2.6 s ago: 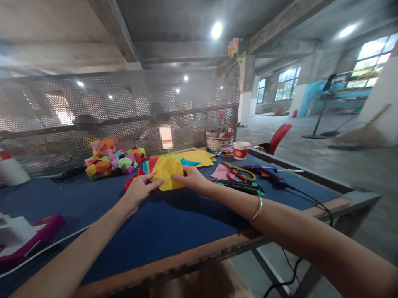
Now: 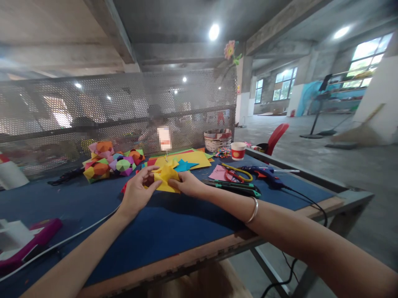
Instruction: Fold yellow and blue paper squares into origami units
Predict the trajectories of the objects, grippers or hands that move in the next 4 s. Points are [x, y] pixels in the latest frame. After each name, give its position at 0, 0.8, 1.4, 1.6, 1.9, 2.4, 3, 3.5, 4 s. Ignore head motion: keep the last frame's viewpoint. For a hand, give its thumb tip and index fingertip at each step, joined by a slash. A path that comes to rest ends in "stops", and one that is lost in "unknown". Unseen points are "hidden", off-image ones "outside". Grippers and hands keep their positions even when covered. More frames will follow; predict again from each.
yellow origami paper: [165, 178] [167, 186] [168, 187] [168, 186] [169, 185] [169, 180] [168, 178] [163, 184] [164, 182]
left hand: [161, 177]/[159, 169] [162, 182]/[161, 180] [163, 183]/[161, 182] [162, 183]/[160, 182] [163, 186]/[160, 184] [165, 187]/[163, 186] [167, 186]/[165, 186] [164, 182]/[161, 181] [165, 182]/[165, 181]

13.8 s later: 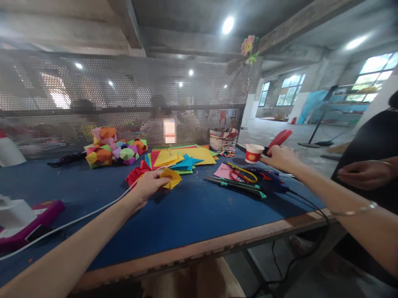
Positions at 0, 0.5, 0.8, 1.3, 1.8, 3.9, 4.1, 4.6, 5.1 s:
yellow origami paper: [171, 178] [165, 174] [164, 174] [168, 174] [171, 175] [175, 177] [174, 180] [175, 177] [173, 174]
right hand: [254, 148]/[258, 144] [175, 180]/[173, 176] [170, 178]/[171, 180] [170, 177]/[173, 176] [170, 176]/[175, 177] [174, 182]/[178, 182] [174, 186]/[178, 183] [173, 180]/[174, 179] [174, 178]/[175, 178]

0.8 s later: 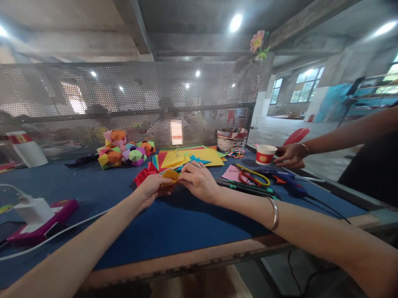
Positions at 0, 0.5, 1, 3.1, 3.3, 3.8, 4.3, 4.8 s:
yellow origami paper: [170, 176] [175, 176] [178, 177] [183, 179] [182, 182] [182, 179] [180, 176] [184, 182]
right hand: [177, 181]/[178, 182] [177, 179]/[180, 178] [177, 178]/[182, 179] [180, 184]/[185, 184] [181, 188]/[185, 186] [180, 182]/[181, 182] stops

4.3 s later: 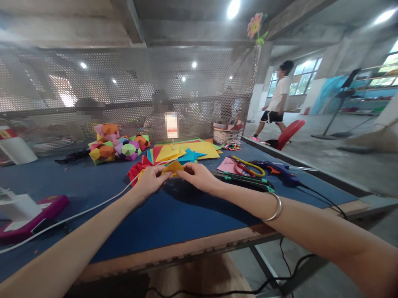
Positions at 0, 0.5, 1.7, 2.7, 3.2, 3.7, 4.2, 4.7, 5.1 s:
yellow origami paper: [173, 169] [177, 174] [152, 178] hidden hidden hidden [141, 173] stops
blue origami paper: [191, 155] [191, 155] [191, 155] [178, 157] [168, 173] [168, 174] [168, 189] [176, 192] [176, 202]
left hand: [174, 174]/[171, 175] [178, 181]/[175, 179] [150, 177]/[145, 173] [166, 160]/[163, 155] [170, 164]/[171, 164] unknown
right hand: [174, 173]/[176, 173] [174, 175]/[176, 175] [178, 175]/[175, 176] [187, 161]/[179, 159] [190, 164]/[178, 165] [184, 177]/[171, 179] [177, 192]/[171, 194] [182, 202]/[179, 205] [183, 218]/[187, 222]

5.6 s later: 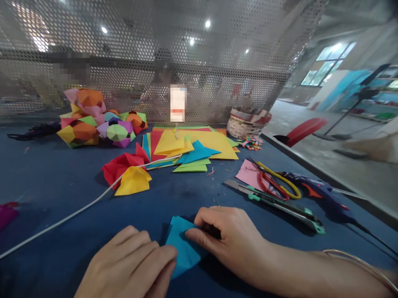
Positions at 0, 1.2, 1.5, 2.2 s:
blue origami paper: [184, 245] [181, 246] [180, 246] [181, 233]
right hand: [184, 233]/[198, 237] [183, 226]/[193, 231] stops

